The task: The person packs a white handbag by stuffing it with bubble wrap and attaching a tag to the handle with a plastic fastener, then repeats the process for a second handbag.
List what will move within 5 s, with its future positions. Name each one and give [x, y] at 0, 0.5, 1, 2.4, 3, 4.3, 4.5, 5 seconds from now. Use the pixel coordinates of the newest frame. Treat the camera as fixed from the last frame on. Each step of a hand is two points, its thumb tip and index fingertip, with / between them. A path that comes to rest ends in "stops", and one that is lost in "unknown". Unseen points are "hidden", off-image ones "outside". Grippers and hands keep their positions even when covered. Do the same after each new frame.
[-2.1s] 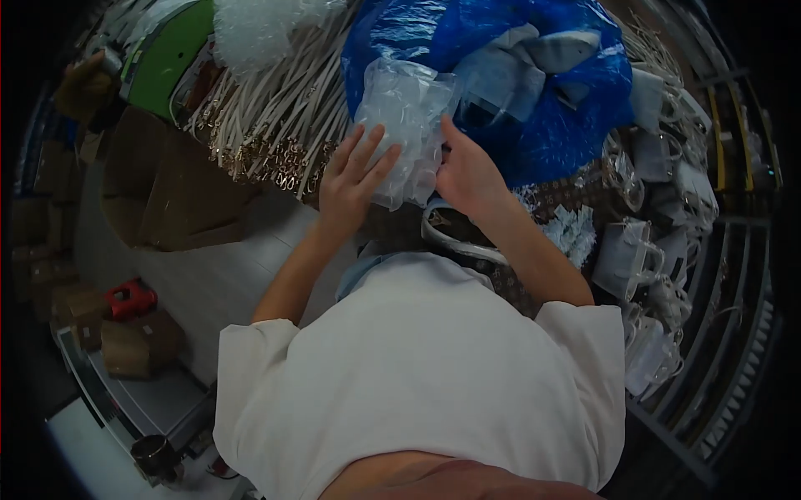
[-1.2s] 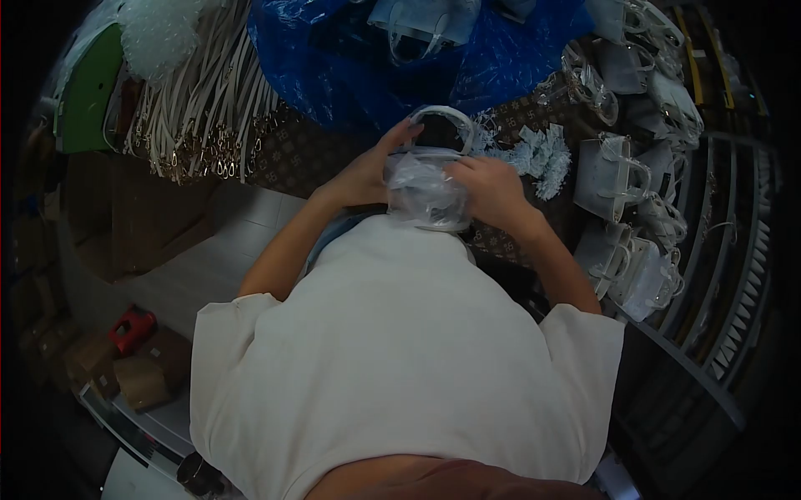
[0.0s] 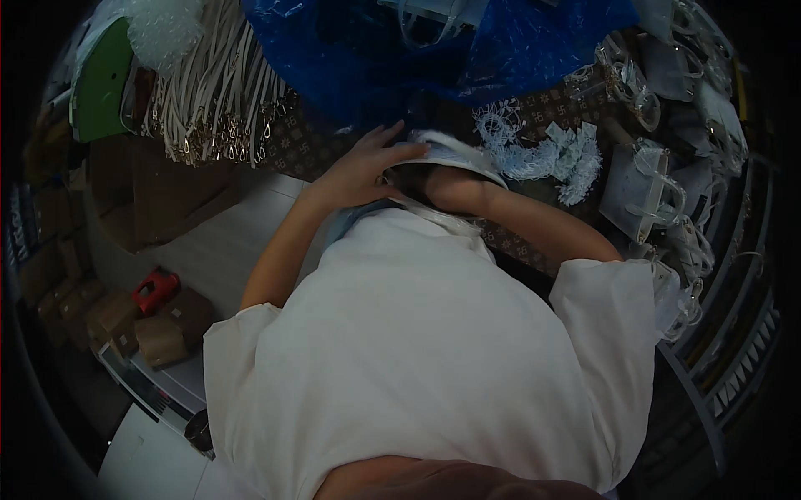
white handbag: [441, 175] [448, 184] [445, 182] [422, 176] [438, 175] [346, 111] stops
dark hang tag: hidden hidden hidden hidden hidden [469, 167] [431, 141] [459, 152]
left hand: [401, 196]/[423, 155] [394, 184]/[400, 175] [395, 194]/[404, 190] [389, 212]/[387, 202] [394, 213]/[387, 207] [386, 173]/[381, 156] [438, 144]/[424, 123] [456, 156]/[452, 144]
right hand: [422, 192]/[420, 184] [427, 187]/[423, 180] [418, 189]/[408, 171] [433, 157]/[436, 147] [469, 128]/[475, 127] [523, 232]/[526, 232] [530, 238]/[534, 235] [504, 201]/[505, 200]

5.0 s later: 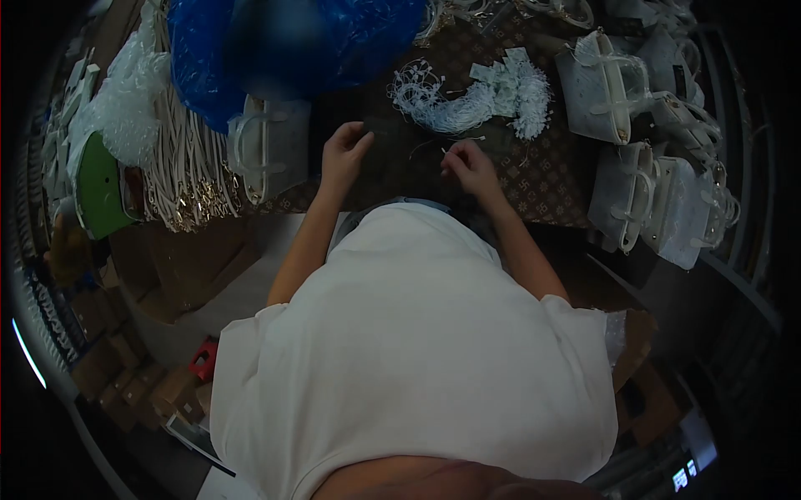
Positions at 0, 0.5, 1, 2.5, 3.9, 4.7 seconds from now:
dark hang tag: [364, 131] [321, 165] [292, 202] hidden [289, 205] [288, 208]
thin white tag fastener: [448, 152] [341, 155] [303, 173] [250, 164] [283, 178] [278, 175]
left hand: [372, 137]/[366, 128] [332, 169]/[331, 156] [294, 192]/[299, 179] [246, 181]/[245, 176] [282, 186]/[290, 183] [280, 184]/[288, 183]
right hand: [445, 159]/[447, 158] [347, 157]/[350, 155] [308, 177]/[312, 177] [258, 157]/[258, 153] [293, 186]/[293, 183] [289, 179]/[291, 176]

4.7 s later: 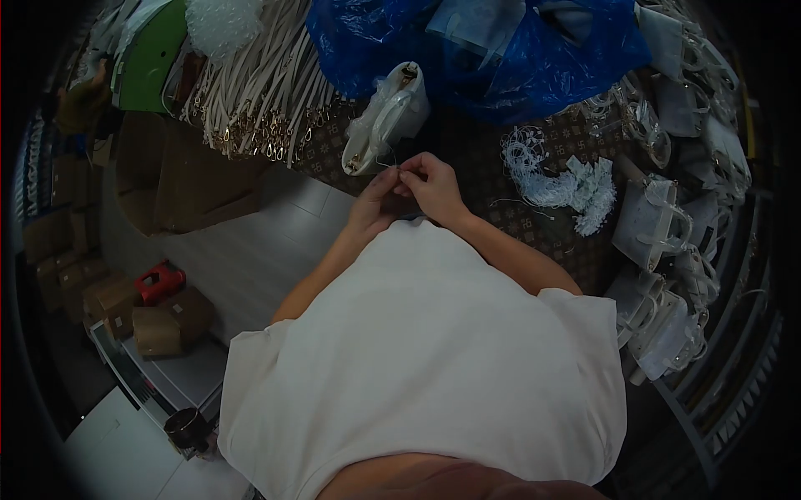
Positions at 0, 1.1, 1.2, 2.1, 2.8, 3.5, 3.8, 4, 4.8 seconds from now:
white handbag: [387, 119] [602, 150] [689, 165] [686, 207] stops
dark hang tag: [398, 200] [547, 178] [637, 184] hidden hidden hidden hidden hidden hidden
coiled strap in clear pouch: hidden hidden hidden [731, 168] [666, 119] [564, 146] stops
coiled strap in clear pouch: hidden hidden hidden hidden [633, 82] [633, 82] [628, 80] [616, 78] [590, 113]
left hand: [390, 170]/[397, 173] [415, 196]/[415, 196] [429, 201]/[430, 200] [698, 352]/[698, 341] [515, 156]/[528, 157] [567, 158]/[580, 157] [617, 154]/[626, 144] [599, 143]/[610, 132] [513, 185]/[523, 176]
right hand: [403, 171]/[405, 169] [610, 174]/[627, 163] [690, 203]/[701, 200] [705, 178]/[705, 180] [637, 107]/[647, 117] [619, 97]/[614, 96] [623, 56]/[620, 59] [604, 68]/[609, 68] [589, 163]/[599, 158]

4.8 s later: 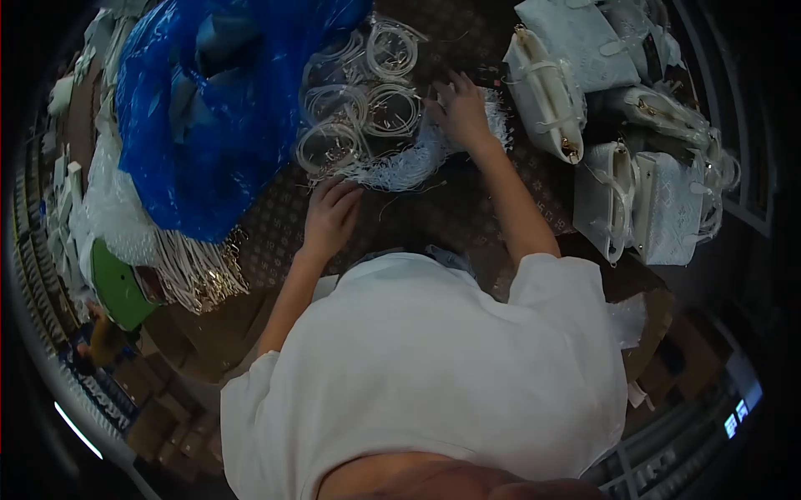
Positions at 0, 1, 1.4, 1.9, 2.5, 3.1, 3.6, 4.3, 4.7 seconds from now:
white handbag: [238, 93] [238, 93] [241, 98] [227, 123] [235, 255] [299, 251] [308, 240] [313, 239] [316, 237]
small white sachet: hidden hidden hidden hidden hidden [474, 95] [483, 169] hidden hidden
left hand: [359, 207]/[360, 192] [232, 233]/[226, 225] [251, 165]/[251, 160] [240, 186]/[245, 181] [168, 264]/[176, 260] [252, 266]/[240, 260] [296, 279]/[257, 237] [291, 273]/[271, 249] [284, 269]/[268, 249]
right hand: [429, 101]/[436, 84] [358, 215]/[350, 196] [355, 210]/[351, 203] [364, 227]/[362, 221] [435, 183]/[442, 171] [470, 110]/[477, 110] [476, 140]/[480, 136] [359, 122]/[371, 115] [355, 100]/[372, 92]

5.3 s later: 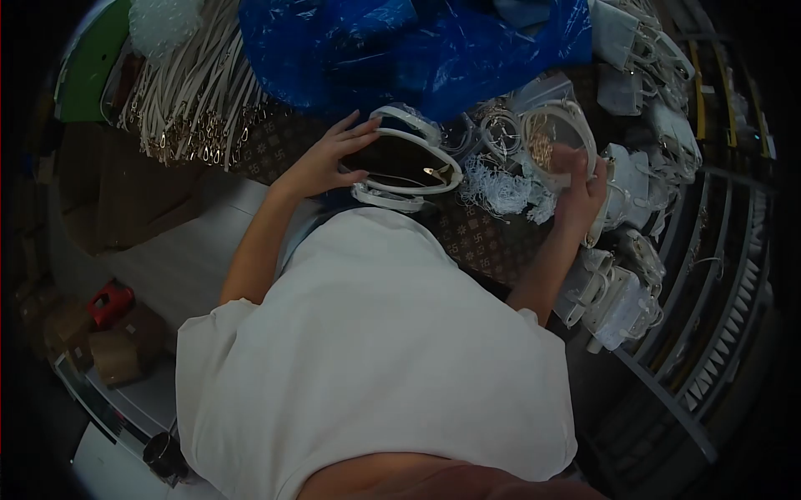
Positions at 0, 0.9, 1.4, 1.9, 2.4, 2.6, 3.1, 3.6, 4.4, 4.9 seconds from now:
white handbag: [400, 162] [408, 169] [387, 175] [360, 163] [323, 162] [333, 170] [367, 177] [361, 193] [361, 193] [400, 176]
clear bubble wrap sheet: hidden hidden hidden [170, 14] [196, 64] [217, 149] [271, 166] [238, 132] [433, 80] [395, 179]
left hand: [365, 178]/[385, 132] [373, 189]/[387, 143] [337, 154]/[346, 134] [196, 44]/[195, 39] [255, 123]/[251, 103] [252, 182]/[265, 147] [232, 165]/[218, 155] [164, 144]/[165, 107] [345, 191]/[378, 149] [381, 204]/[379, 114]
right hand: [576, 152]/[570, 146] [388, 176]/[380, 162] [390, 181]/[385, 167] [385, 184]/[379, 159] [346, 163]/[340, 140] [331, 182]/[324, 159] [356, 217]/[351, 193] [302, 148]/[327, 92] [438, 138]/[501, 88] [423, 194]/[409, 171]

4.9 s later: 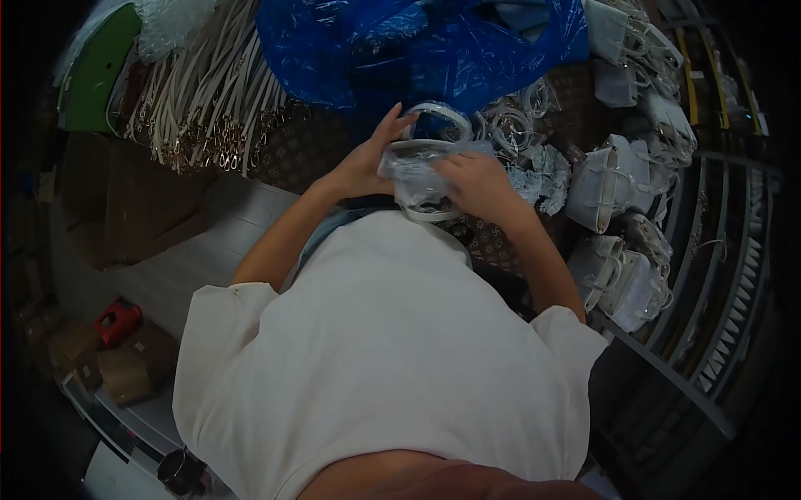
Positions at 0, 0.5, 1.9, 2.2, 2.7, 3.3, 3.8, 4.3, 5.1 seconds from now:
white handbag: [432, 169] [418, 142] [398, 177] [398, 175] [404, 185] [407, 185] [408, 187] [400, 170] [409, 182]
left hand: [414, 197]/[410, 111] [432, 222]/[441, 211] [346, 190]/[353, 188] [351, 178]/[359, 175] [349, 190]/[359, 184] [359, 197]/[367, 188] [351, 205]/[354, 198] [367, 209]/[366, 203] [374, 205]/[374, 202]
right hand: [452, 186]/[438, 164] [403, 142]/[421, 124] [370, 186]/[362, 171] [366, 184]/[364, 179] [361, 193]/[353, 181] [371, 199]/[367, 199] [371, 192]/[377, 196] [428, 148]/[430, 144] [418, 184]/[426, 183]

